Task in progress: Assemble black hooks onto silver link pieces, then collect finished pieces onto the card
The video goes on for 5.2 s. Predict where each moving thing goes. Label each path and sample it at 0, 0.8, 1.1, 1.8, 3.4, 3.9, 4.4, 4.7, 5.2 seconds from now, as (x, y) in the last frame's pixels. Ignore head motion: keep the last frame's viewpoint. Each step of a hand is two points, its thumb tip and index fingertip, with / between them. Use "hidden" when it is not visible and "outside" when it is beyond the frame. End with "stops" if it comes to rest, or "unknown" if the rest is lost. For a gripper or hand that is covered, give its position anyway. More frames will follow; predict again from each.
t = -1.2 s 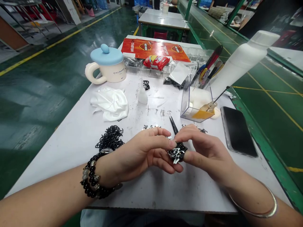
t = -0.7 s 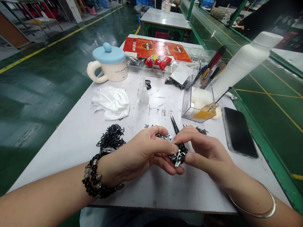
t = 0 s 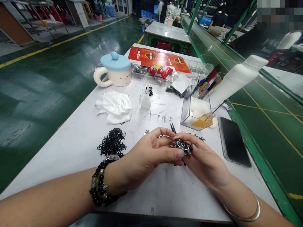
black and silver ornament assembly: (182, 148) (183, 150) (185, 153) (186, 154) hidden hidden (195, 200) (191, 177) (188, 168)
small black hook: hidden hidden hidden hidden hidden (117, 126) (158, 129) (195, 131) (192, 151)
left hand: (186, 153)/(176, 139) (189, 159)/(182, 144) (190, 165)/(183, 148) (190, 166)/(183, 148) unknown
right hand: (190, 147)/(177, 140) (184, 158)/(188, 148) (187, 157)/(190, 153) (186, 157)/(191, 152) (130, 135)/(129, 139) (126, 135)/(125, 140) (168, 124)/(161, 121) (198, 134)/(195, 130) (199, 147)/(201, 143)

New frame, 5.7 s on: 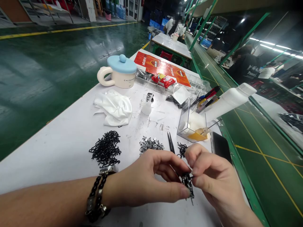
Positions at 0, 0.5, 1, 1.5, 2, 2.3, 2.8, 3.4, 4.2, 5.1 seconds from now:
black and silver ornament assembly: (187, 183) (189, 188) (192, 196) (192, 199) (192, 208) (192, 213) (193, 216) (191, 212) (195, 207) (179, 153)
left hand: (193, 200)/(189, 176) (194, 205)/(190, 179) (195, 217)/(195, 191) (195, 223)/(194, 193) outside/(186, 213) outside/(192, 218) outside/(192, 220) outside/(190, 215) (196, 226)/(193, 202) (181, 154)/(186, 147)
right hand: (193, 181)/(196, 177) (194, 181)/(195, 183) (195, 193)/(197, 191) (199, 200)/(195, 188) (200, 217)/(184, 207) (203, 226)/(185, 211) (195, 225)/(190, 213) (193, 215)/(180, 201) (202, 209)/(179, 196) (182, 154)/(180, 155)

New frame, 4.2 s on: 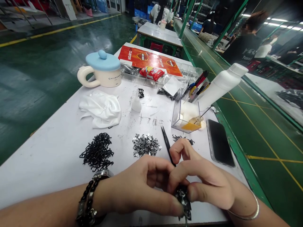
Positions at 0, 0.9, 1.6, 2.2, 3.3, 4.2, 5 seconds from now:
black and silver ornament assembly: (183, 201) (162, 148) (162, 146) (168, 152) (168, 148) (168, 150) (171, 152)
small black hook: hidden hidden (180, 140) (187, 152) (173, 150) hidden hidden
left hand: (183, 220)/(182, 195) (163, 149)/(171, 141) (161, 148)/(169, 140) (167, 153)/(172, 144) (166, 149)/(173, 147) (167, 149)/(173, 148) (169, 152)/(175, 153)
right hand: (189, 203)/(168, 191) (176, 147)/(175, 147) (188, 141)/(182, 141) (192, 159)/(197, 153) (177, 150)/(175, 151) (178, 152)/(176, 148) (180, 154)/(178, 156)

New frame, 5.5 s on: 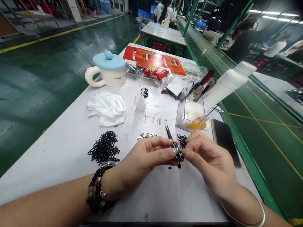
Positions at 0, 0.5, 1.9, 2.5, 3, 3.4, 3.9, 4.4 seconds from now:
black and silver ornament assembly: (178, 153) (175, 149) (180, 161) (179, 163) (174, 156) (178, 163) (175, 160) (175, 157)
left hand: (178, 150)/(180, 146) (175, 147)/(178, 147) (168, 167)/(189, 160) (167, 162)/(185, 163) (170, 158)/(181, 154) (177, 167)/(182, 162) (171, 166)/(179, 159) (177, 159)/(174, 153)
right hand: (186, 152)/(188, 158) (183, 157)/(181, 153) (181, 163)/(178, 152) (181, 165)/(177, 153) (180, 164)/(178, 151) (185, 163)/(183, 160) (181, 160)/(184, 162) (182, 149)/(181, 149)

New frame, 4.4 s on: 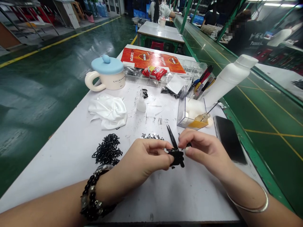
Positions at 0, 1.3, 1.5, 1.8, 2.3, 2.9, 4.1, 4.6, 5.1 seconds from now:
black and silver ornament assembly: (176, 157) (175, 159) (175, 157) (176, 164) (177, 174) (177, 170) stops
small translucent glue bottle: (141, 104) (141, 104) (141, 104) (141, 104) (162, 107) (221, 141) (215, 143) (220, 150) (213, 150)
left hand: (178, 159)/(175, 152) (175, 164)/(175, 158) (174, 158)/(175, 153) (176, 164)/(175, 162) (179, 176)/(177, 174) (178, 171)/(179, 173) (178, 170)/(180, 173) (178, 171)/(179, 170) (178, 171)/(179, 173)
right hand: (183, 149)/(182, 148) (193, 140)/(191, 135) (186, 131)/(184, 127) (149, 115)/(154, 103) (163, 97)/(168, 104) (218, 139)/(225, 145) (206, 142)/(215, 146) (214, 150)/(220, 152) (204, 152)/(212, 154)

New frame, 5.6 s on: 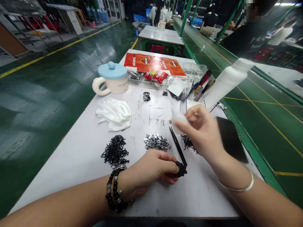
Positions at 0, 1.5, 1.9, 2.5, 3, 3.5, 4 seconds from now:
small translucent glue bottle: (179, 118) (143, 108) stops
thin dark applicator stick: (209, 112) (209, 112) (209, 112) (247, 107) (192, 143) (197, 151) (249, 111)

